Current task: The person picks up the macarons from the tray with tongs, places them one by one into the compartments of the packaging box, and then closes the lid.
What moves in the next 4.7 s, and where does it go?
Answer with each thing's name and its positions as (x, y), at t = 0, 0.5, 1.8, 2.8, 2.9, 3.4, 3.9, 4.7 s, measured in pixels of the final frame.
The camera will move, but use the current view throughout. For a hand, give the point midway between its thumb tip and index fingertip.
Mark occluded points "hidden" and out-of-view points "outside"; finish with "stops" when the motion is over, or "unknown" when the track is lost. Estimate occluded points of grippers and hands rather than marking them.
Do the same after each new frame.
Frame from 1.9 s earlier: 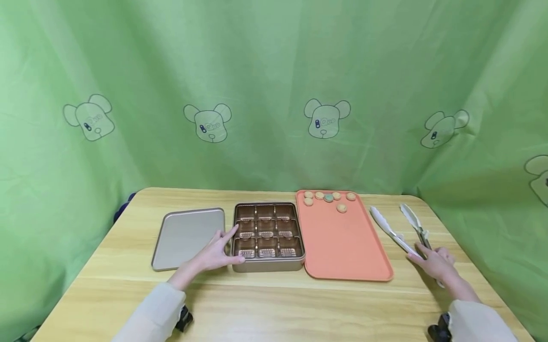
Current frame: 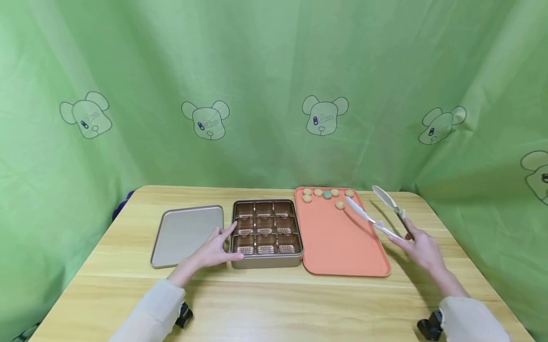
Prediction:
white-tipped metal tongs: (388, 231) (380, 233) (370, 235) (362, 238) (361, 237) (353, 241) (343, 250) (342, 255)
tan macaron: (340, 204) (340, 204) (339, 205) (323, 211) (321, 212) (308, 215) (295, 227) (285, 249)
right hand: (410, 224) (399, 227) (388, 229) (387, 236) (384, 237) (375, 239) (369, 244) (367, 250)

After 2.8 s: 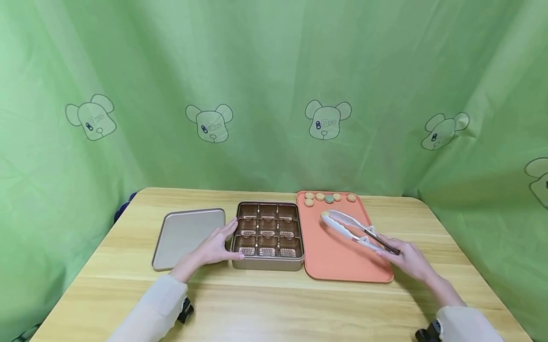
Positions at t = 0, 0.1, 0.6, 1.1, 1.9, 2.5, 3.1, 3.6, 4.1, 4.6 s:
white-tipped metal tongs: (365, 242) (363, 242) (355, 246) (345, 254) (345, 260) (346, 238) (341, 232) (335, 225) stops
tan macaron: (325, 215) (323, 215) (310, 218) (297, 230) (287, 252) stops
right hand: (389, 241) (386, 242) (377, 243) (371, 249) (369, 255) (368, 236) (362, 228) (358, 223) stops

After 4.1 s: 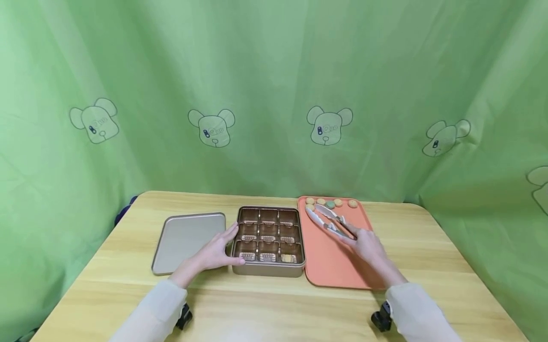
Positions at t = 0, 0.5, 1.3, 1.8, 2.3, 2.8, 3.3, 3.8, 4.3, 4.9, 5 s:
white-tipped metal tongs: (334, 231) (334, 233) (345, 237) (346, 238) (341, 242) (330, 256) (323, 265) (325, 267) (326, 268) (334, 253) (336, 250)
tan macaron: (310, 207) (310, 208) (314, 209) (310, 207) (302, 212) (284, 228) (274, 240) (266, 256) stops
right hand: (354, 226) (355, 229) (367, 236) (369, 239) (366, 243) (354, 252) (348, 258) (349, 255) (351, 255) (362, 246) (364, 245)

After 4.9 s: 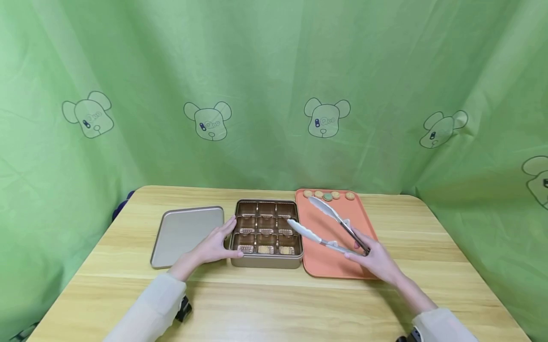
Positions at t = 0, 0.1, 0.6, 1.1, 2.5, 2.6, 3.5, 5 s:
white-tipped metal tongs: (331, 245) (334, 242) (342, 232) (345, 228) (345, 230) (345, 232) (323, 239) (298, 256)
green macaron: (328, 197) (328, 197) (328, 197) (328, 197) (323, 205) (321, 207) (279, 211) (247, 249)
right hand: (359, 239) (361, 237) (371, 230) (368, 226) (368, 229) (368, 231) (348, 236) (324, 241)

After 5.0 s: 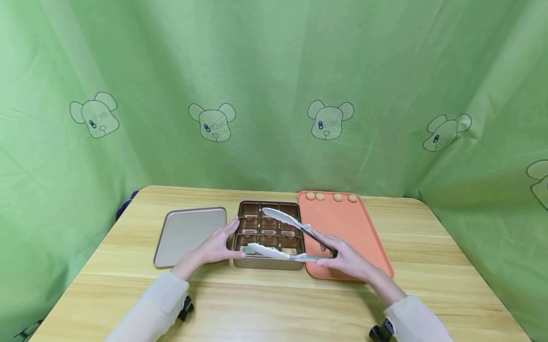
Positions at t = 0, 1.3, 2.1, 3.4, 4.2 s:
white-tipped metal tongs: (301, 257) (319, 255) (331, 247) (342, 228) (339, 221)
right hand: (327, 243) (347, 244) (359, 240) (364, 225) (359, 217)

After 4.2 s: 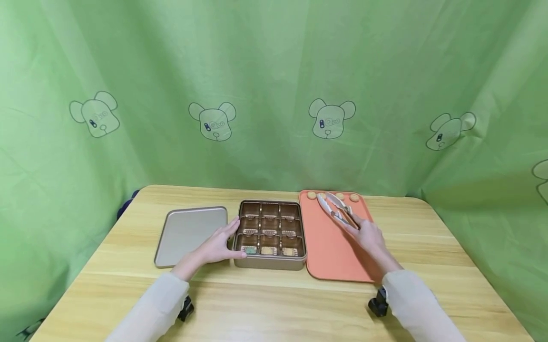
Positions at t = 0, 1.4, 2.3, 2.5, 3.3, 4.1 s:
white-tipped metal tongs: (340, 220) (338, 248) (336, 243) (335, 239) (338, 233) (330, 225)
tan macaron: (322, 197) (296, 222) (291, 229) stops
right hand: (360, 217) (364, 244) (365, 238) (363, 235) (363, 229) (356, 225)

